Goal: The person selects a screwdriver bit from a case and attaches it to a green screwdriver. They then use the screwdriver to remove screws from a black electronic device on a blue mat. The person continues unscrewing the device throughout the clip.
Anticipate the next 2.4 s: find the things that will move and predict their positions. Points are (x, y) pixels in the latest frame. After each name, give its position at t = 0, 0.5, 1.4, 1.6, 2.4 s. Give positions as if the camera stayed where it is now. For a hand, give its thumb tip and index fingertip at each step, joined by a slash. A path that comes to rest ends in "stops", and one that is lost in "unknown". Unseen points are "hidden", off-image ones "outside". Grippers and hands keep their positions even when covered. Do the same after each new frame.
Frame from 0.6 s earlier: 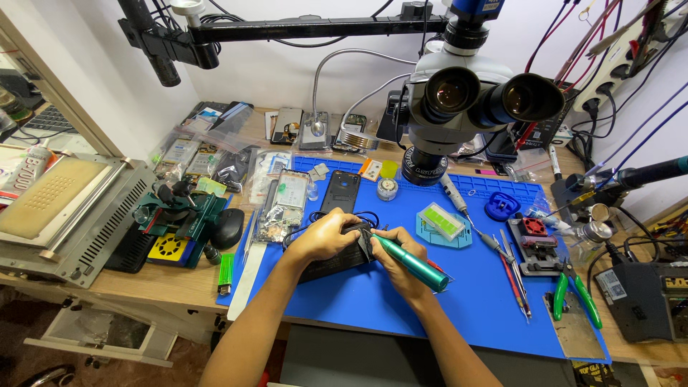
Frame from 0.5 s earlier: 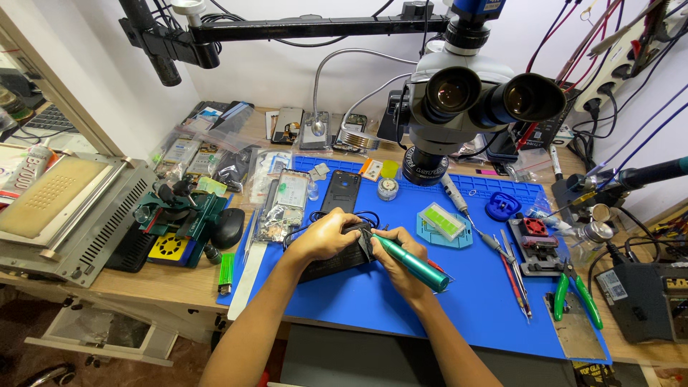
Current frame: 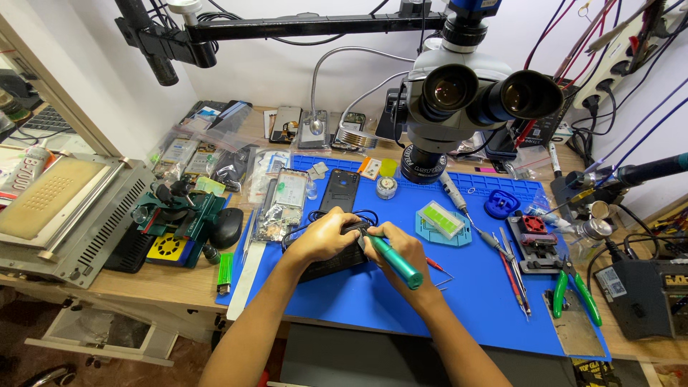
green electric screwdriver: (393, 259) (400, 241) (473, 231) (465, 232) (450, 247)
right hand: (363, 239)/(370, 236) (370, 233)/(370, 231) (476, 237)/(471, 234) (460, 235)/(464, 227) (374, 270)/(376, 235)

